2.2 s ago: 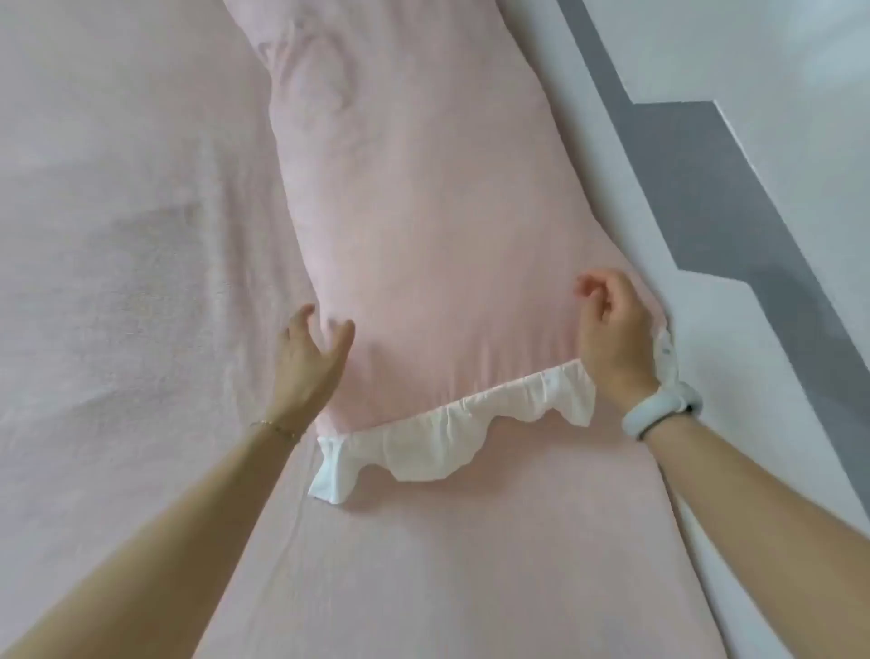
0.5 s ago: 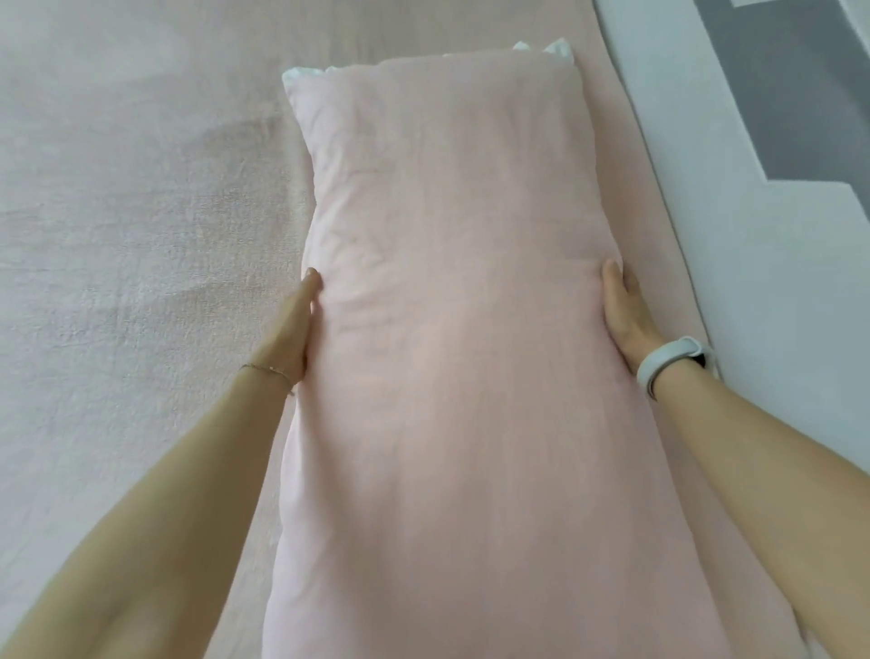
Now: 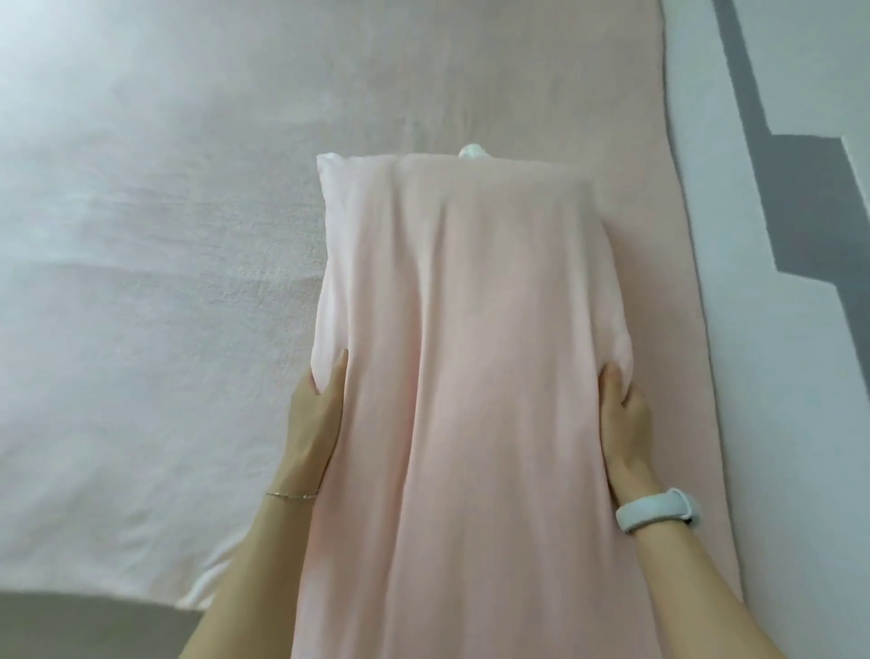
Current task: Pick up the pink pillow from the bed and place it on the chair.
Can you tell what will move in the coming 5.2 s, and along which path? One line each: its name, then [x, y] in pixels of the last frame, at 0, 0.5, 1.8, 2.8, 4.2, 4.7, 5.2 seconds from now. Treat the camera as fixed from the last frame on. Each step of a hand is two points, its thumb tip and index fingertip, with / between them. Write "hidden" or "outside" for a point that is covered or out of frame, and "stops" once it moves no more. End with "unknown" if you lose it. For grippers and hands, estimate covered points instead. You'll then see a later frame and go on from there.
pink pillow with white ruffles: [384, 439] [68, 635] outside hidden outside outside outside

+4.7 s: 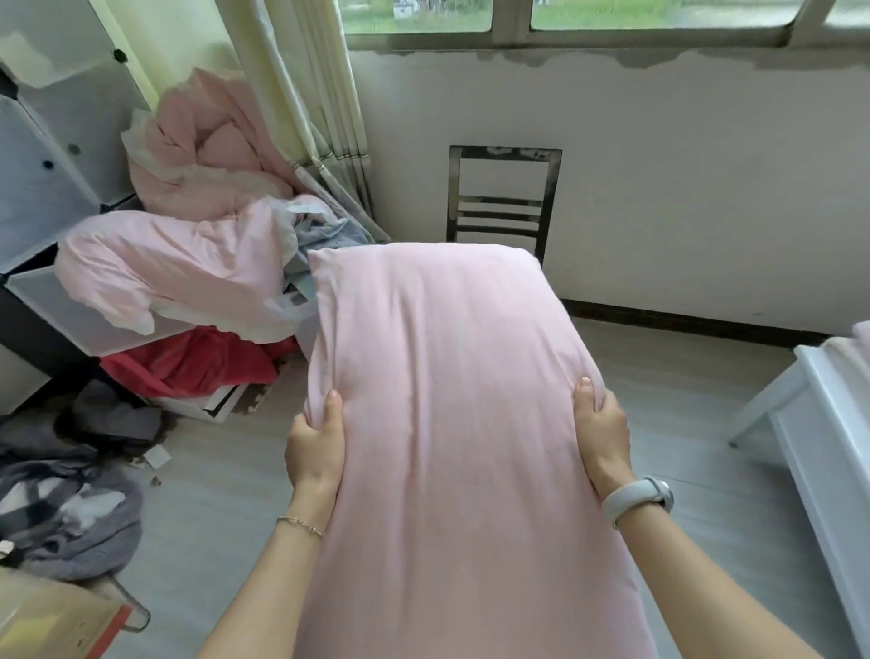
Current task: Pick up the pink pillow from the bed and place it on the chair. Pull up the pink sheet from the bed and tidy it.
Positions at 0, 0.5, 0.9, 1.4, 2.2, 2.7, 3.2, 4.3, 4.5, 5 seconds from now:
pink pillow with white ruffles: [462, 442] [492, 225] [469, 203] [476, 228] [500, 235] [544, 210] [544, 210] hidden hidden hidden
pink fleece bed sheet: [859, 347] [859, 347] [859, 347] [859, 347] [859, 347] [859, 347] [859, 347] outside outside outside
left hand: [327, 394]/[325, 415] [409, 220]/[406, 242] [397, 227]/[392, 249] [447, 271]/[440, 298] [482, 267]/[467, 270] [606, 238]/[607, 243] [842, 262]/[841, 271] outside outside outside
right hand: [585, 381]/[575, 402] [578, 195]/[575, 214] [505, 168]/[509, 179] [469, 209]/[474, 216] [531, 246]/[525, 251] [703, 260]/[693, 260] outside outside outside outside

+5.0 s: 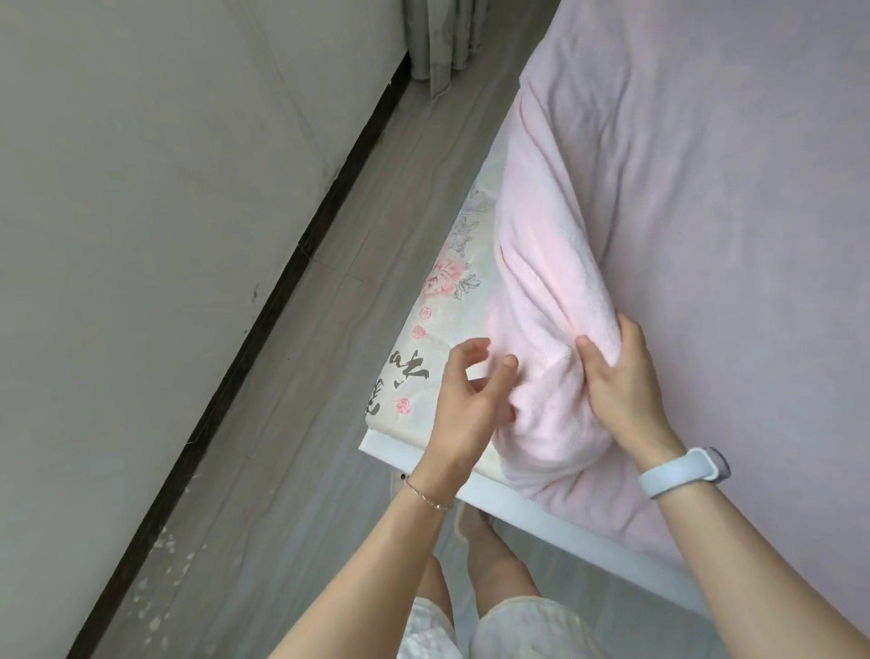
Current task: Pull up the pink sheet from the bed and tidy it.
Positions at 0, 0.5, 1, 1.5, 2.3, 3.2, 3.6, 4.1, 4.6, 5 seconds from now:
pink fleece bed sheet: [707, 245] [811, 223] [588, 192] [588, 200] [609, 217] [760, 235] [848, 256] outside outside outside
left hand: [512, 360]/[498, 345] [447, 323]/[455, 342] [350, 338]/[344, 328] [350, 395]/[341, 410] [404, 359]/[396, 325] [396, 385]/[422, 400] [397, 360]/[415, 383] [582, 472]/[567, 440] [517, 348]/[521, 361] [729, 497]/[722, 498]
right hand: [578, 329]/[600, 305] [587, 337]/[617, 304] [357, 298]/[358, 314] [446, 346]/[446, 330] [528, 352]/[517, 374] [487, 429]/[484, 404] [495, 458]/[501, 500] [635, 442]/[606, 463] [718, 535]/[701, 550] [869, 480]/[838, 493]

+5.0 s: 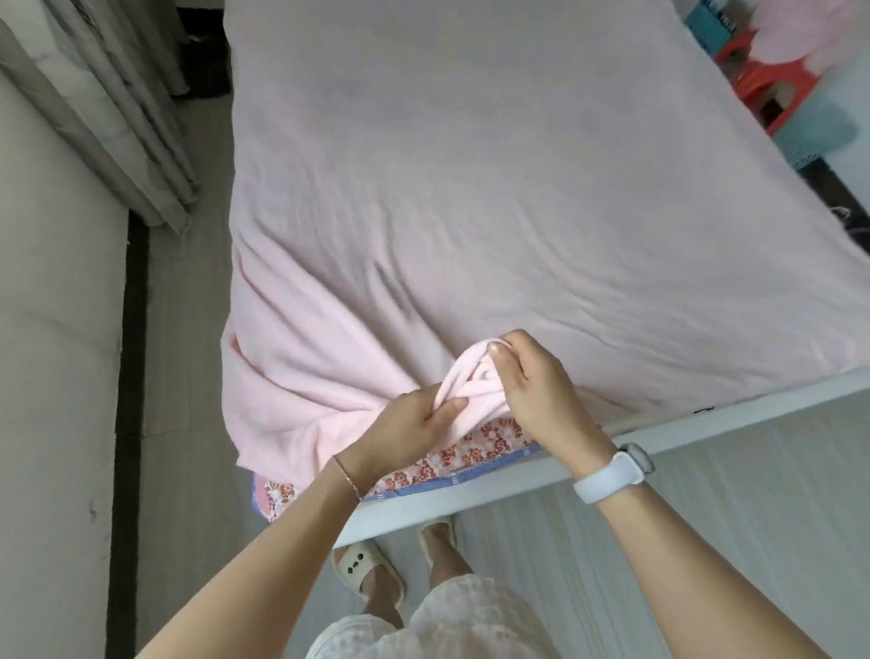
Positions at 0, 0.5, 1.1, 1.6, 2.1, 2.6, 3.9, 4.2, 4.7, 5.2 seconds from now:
pink fleece bed sheet: [489, 177] [513, 130] [508, 61] [411, 175] [260, 176] [321, 66] outside outside outside outside
left hand: [464, 395]/[465, 398] [408, 267]/[421, 298] [394, 243]/[376, 242] [270, 367]/[219, 407] [107, 332]/[128, 324] [172, 138]/[195, 151] outside outside outside outside
right hand: [491, 345]/[489, 359] [563, 330]/[562, 338] [480, 217]/[472, 203] [287, 330]/[277, 312] [173, 282]/[179, 285] [202, 189]/[201, 187] outside outside outside outside

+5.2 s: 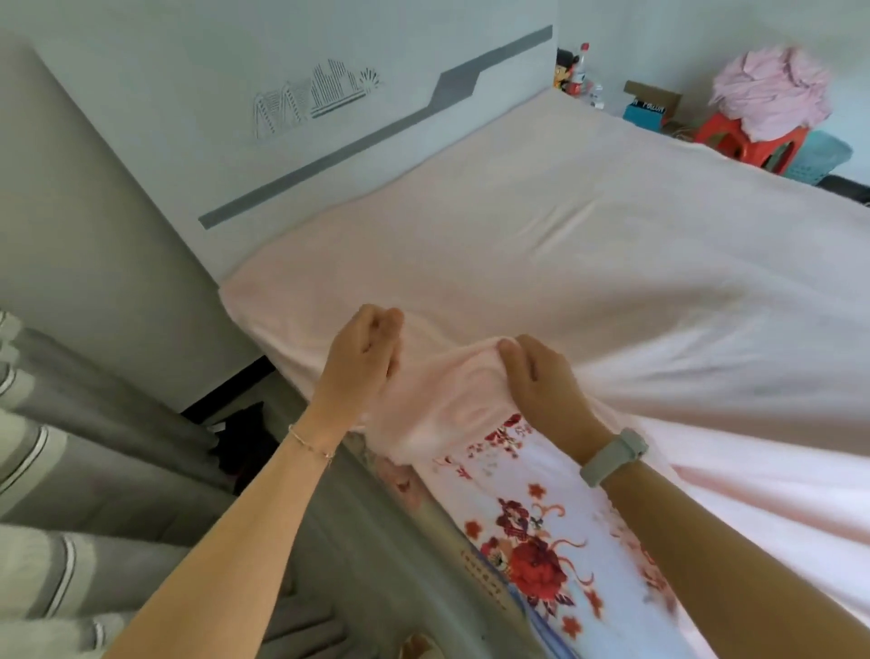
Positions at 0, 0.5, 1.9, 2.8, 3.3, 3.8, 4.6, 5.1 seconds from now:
pink fleece bed sheet: [625, 285] [584, 249] [419, 167] [421, 142] [434, 180] [371, 199] [339, 137] [474, 166]
left hand: [408, 311]/[405, 334] [403, 359]/[411, 373] [281, 225]/[278, 223] [270, 164]/[272, 159] [262, 236]/[253, 229] [235, 277]/[235, 282] [200, 143]/[198, 143] [342, 153]/[353, 157]
right hand: [503, 333]/[513, 369] [550, 300]/[545, 319] [312, 174]/[309, 192] [329, 145]/[326, 163] [355, 247]/[358, 252] [269, 256]/[280, 240] [241, 132]/[242, 139] [408, 127]/[406, 123]

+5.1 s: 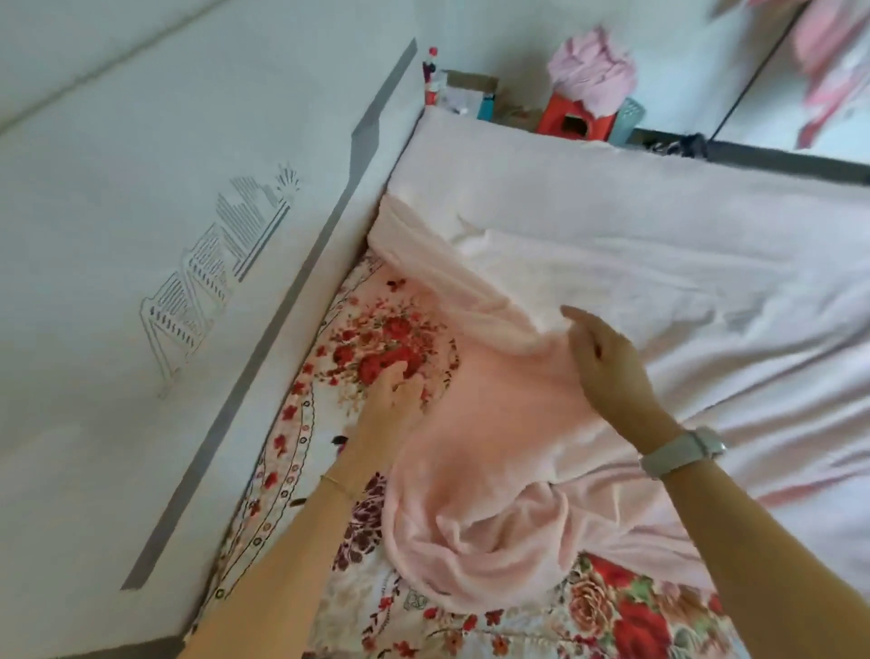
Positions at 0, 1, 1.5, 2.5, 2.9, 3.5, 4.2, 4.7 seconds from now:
pink fleece bed sheet: [652, 326] [604, 368] [806, 257] outside outside outside outside outside
left hand: [423, 371]/[410, 353] [477, 476]/[427, 452] [744, 236]/[727, 200] outside outside outside outside outside
right hand: [572, 317]/[553, 306] [572, 479]/[595, 508] [858, 273]/[843, 247] outside outside outside outside outside

